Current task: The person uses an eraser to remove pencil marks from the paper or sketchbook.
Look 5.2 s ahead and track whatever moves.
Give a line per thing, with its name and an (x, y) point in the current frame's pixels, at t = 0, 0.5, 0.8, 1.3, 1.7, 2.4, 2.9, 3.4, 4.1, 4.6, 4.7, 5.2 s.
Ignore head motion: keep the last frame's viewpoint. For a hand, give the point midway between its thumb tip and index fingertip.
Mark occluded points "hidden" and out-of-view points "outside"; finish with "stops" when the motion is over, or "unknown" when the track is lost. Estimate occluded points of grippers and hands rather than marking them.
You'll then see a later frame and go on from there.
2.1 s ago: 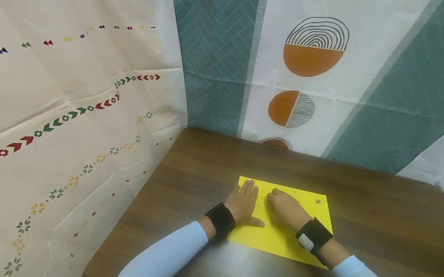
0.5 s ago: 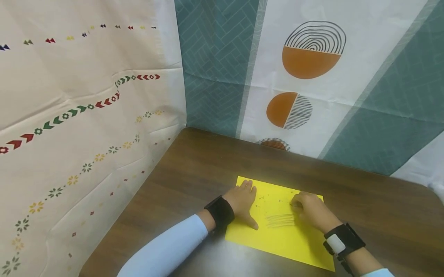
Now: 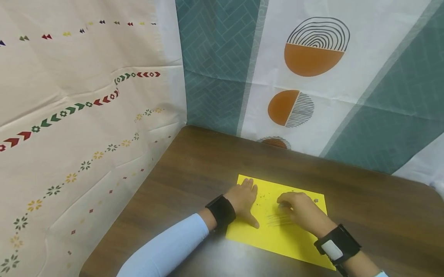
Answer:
small grey-white eraser: (281, 205) (263, 209) hidden hidden hidden hidden (299, 211) (289, 209) hidden hidden hidden (299, 217)
right hand: (278, 208) (264, 212) (262, 215) (300, 213) (300, 213) (299, 214) (299, 216) (290, 215) (264, 218) (306, 218) (307, 218) (297, 220)

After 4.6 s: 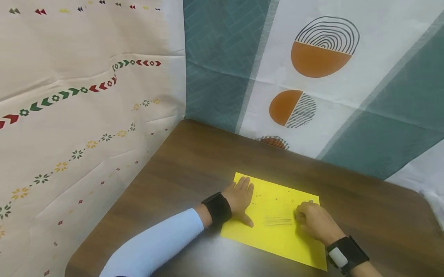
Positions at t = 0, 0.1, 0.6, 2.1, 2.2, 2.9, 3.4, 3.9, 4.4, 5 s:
small grey-white eraser: hidden hidden (295, 219) (267, 209) (264, 209) hidden hidden (290, 212) (276, 212) (260, 216)
right hand: (302, 220) (303, 221) (293, 221) (263, 212) (260, 212) (260, 218) (295, 215) (288, 216) (273, 217) (258, 220)

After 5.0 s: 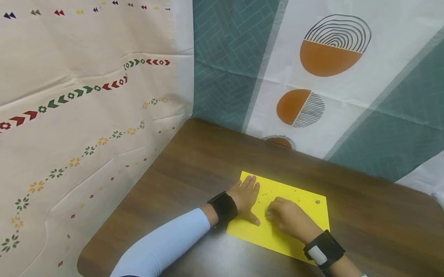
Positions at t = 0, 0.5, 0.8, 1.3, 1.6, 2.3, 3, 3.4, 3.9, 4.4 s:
small grey-white eraser: (268, 213) hidden hidden hidden (308, 216) (280, 209) (268, 214) (286, 215) (306, 215) (291, 213)
right hand: (267, 217) (276, 219) unknown

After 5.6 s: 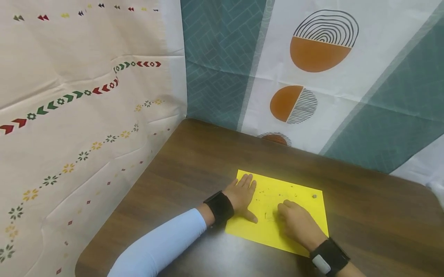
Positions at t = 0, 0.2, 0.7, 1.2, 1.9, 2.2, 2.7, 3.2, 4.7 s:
small grey-white eraser: hidden hidden (298, 215) (287, 209) (266, 214) (262, 217) hidden hidden hidden
right hand: (283, 219) (297, 218) (298, 219) (284, 211) (265, 217) (264, 221) (286, 221) (301, 223) (271, 225)

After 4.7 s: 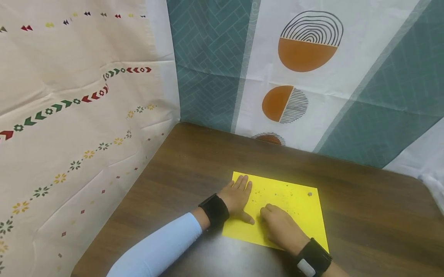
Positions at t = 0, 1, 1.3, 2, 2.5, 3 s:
small grey-white eraser: hidden (284, 216) (268, 216) (283, 216) (294, 216) (322, 212)
right hand: (267, 224) (282, 219) (267, 219) (262, 223) (292, 217) (318, 213)

